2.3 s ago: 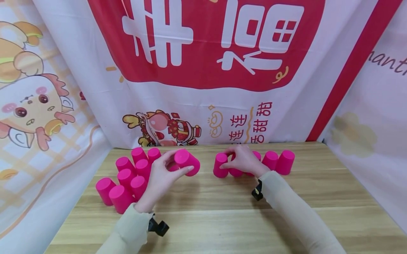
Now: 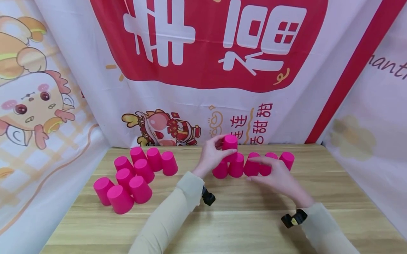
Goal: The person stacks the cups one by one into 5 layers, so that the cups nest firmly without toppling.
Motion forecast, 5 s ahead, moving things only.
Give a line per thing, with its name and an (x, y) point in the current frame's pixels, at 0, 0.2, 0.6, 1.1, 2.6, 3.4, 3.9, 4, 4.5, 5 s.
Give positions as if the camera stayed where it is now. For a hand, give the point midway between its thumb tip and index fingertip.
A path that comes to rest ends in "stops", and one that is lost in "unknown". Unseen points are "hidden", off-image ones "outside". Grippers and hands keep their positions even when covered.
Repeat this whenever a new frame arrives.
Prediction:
pink plastic cup: (141, 189) (141, 189) (141, 189) (141, 189) (141, 189) (140, 189) (152, 193) stops
left hand: (228, 141) (228, 141) (228, 141) (199, 145) (136, 178) (141, 177) (149, 183) stops
right hand: (245, 168) (236, 179) (226, 187) (223, 188) (185, 177) (173, 168) (169, 161) (167, 160) (163, 157) (163, 160)

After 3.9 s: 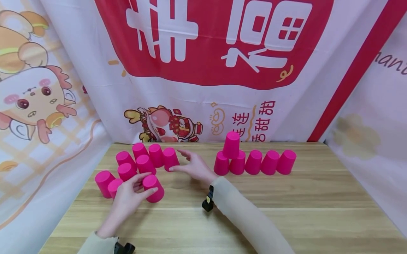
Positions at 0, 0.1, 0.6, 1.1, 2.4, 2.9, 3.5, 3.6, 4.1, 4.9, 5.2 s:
pink plastic cup: (171, 159) (171, 159) (171, 159) (170, 163) (178, 164) (194, 163) (218, 159) (222, 160) (244, 162) (278, 155) (286, 149)
right hand: (171, 157) (169, 156) (165, 153) (164, 156) (173, 159) (190, 157) (218, 151) (222, 151) (246, 152) (279, 144) (288, 138)

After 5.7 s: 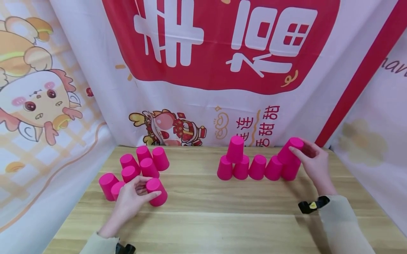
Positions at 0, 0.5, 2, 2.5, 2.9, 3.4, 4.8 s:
pink plastic cup: (156, 192) (156, 192) (238, 129) (254, 128) (255, 145) stops
left hand: (154, 184) (154, 184) (233, 122) (250, 122) (253, 137) (255, 142) (227, 134)

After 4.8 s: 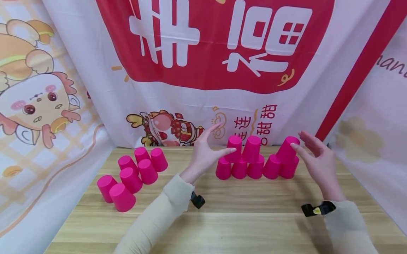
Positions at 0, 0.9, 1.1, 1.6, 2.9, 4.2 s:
pink plastic cup: (148, 171) (148, 171) (148, 171) (148, 171) (155, 179) (155, 180)
pink plastic cup: (158, 159) (158, 159) (158, 159) (158, 159) (159, 158) (173, 171)
left hand: (224, 134) (180, 155) (161, 159) (148, 160) (152, 172) (151, 172)
right hand: (295, 136) (243, 151) (233, 155) (194, 158) (153, 151) (166, 164)

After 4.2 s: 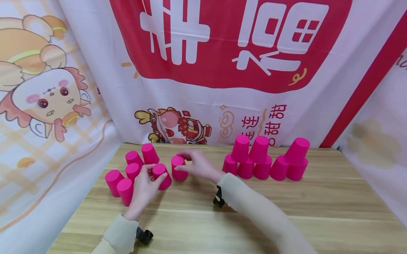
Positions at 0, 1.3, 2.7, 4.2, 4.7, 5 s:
pink plastic cup: (162, 176) (162, 177) (162, 176) (207, 137) (239, 122) (250, 121)
pink plastic cup: (179, 168) (236, 162) (280, 143) (278, 149) stops
left hand: (157, 168) (157, 169) (157, 169) (203, 128) (236, 111) (248, 111)
right hand: (173, 161) (238, 154) (281, 133) (277, 140) stops

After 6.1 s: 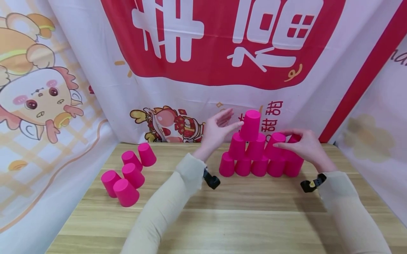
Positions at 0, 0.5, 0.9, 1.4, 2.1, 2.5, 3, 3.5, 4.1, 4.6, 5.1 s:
pink plastic cup: (147, 155) (147, 155) (147, 155) (147, 155) (145, 153) (145, 153) (157, 157) (162, 159) (167, 153) (175, 150) (191, 144)
left hand: (233, 114) (198, 123) (167, 129) (144, 140) (143, 139) (141, 140) (151, 145) (160, 152) (163, 147) (171, 144) (186, 139)

